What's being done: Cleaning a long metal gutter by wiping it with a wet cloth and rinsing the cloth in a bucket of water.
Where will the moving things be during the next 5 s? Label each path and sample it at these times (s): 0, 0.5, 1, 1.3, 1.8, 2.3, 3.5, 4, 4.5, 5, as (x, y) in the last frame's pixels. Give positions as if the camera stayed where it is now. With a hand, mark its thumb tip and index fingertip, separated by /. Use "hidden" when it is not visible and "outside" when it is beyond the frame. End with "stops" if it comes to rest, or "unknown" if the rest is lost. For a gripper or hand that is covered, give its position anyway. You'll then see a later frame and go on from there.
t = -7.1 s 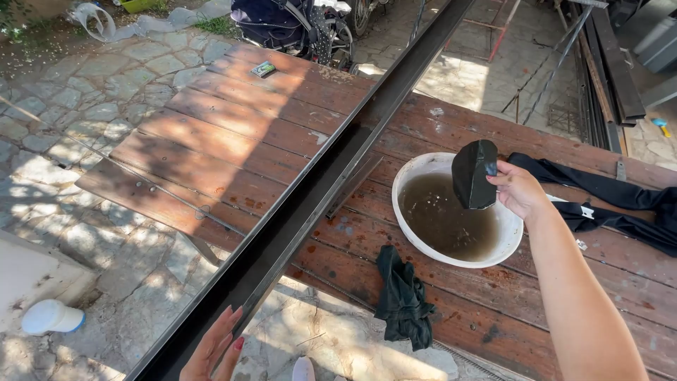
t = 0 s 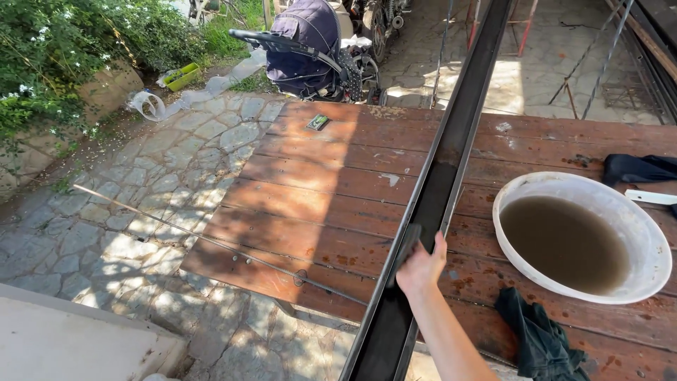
dark square scouring sheet: (407, 247) (416, 227) (402, 257) (392, 276) (374, 314) (382, 315) (394, 301) hidden hidden hidden
right hand: (441, 232)/(409, 230) (433, 214)/(430, 223) (399, 253)/(404, 252) (380, 308)/(384, 297) (347, 324)/(357, 301) (360, 366)/(390, 357) (365, 347)/(392, 312) (397, 339)/(395, 337) outside outside

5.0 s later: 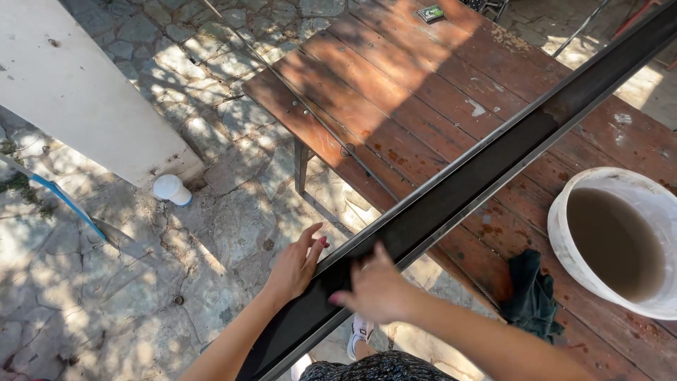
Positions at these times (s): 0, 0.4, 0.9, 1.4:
left hand: (323, 243)/(322, 225) (215, 296)/(239, 289) (150, 354)/(178, 334) (122, 378)/(151, 355)
right hand: (325, 296)/(351, 271) (366, 248)/(399, 256) (306, 290)/(349, 280) (273, 313)/(320, 337)

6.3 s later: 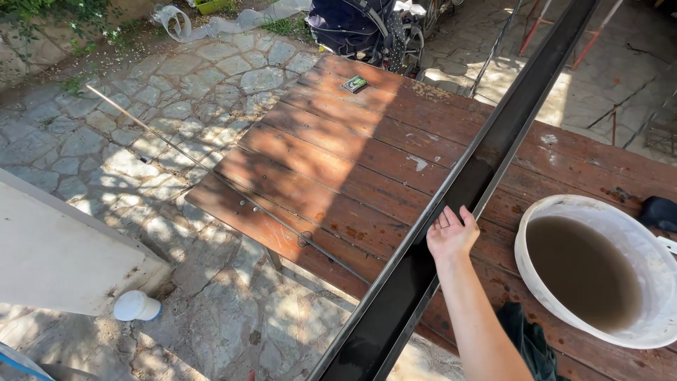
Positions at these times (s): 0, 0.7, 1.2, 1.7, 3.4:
right hand: (461, 214)/(446, 211) (446, 250)/(431, 244) (434, 261)/(421, 263) (425, 279)/(407, 278) (387, 343)/(373, 335)

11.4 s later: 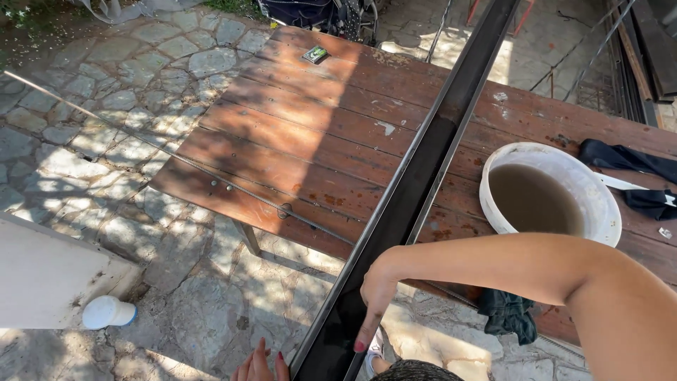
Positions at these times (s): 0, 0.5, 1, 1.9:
dark square scouring sheet: hidden (465, 229) (551, 195) (621, 196)
dark green cloth: (508, 313) (508, 313) (508, 313) (514, 246)
right hand: (359, 345)/(378, 315) (481, 222)/(472, 226) (540, 218)/(543, 199) (584, 248)/(561, 206)

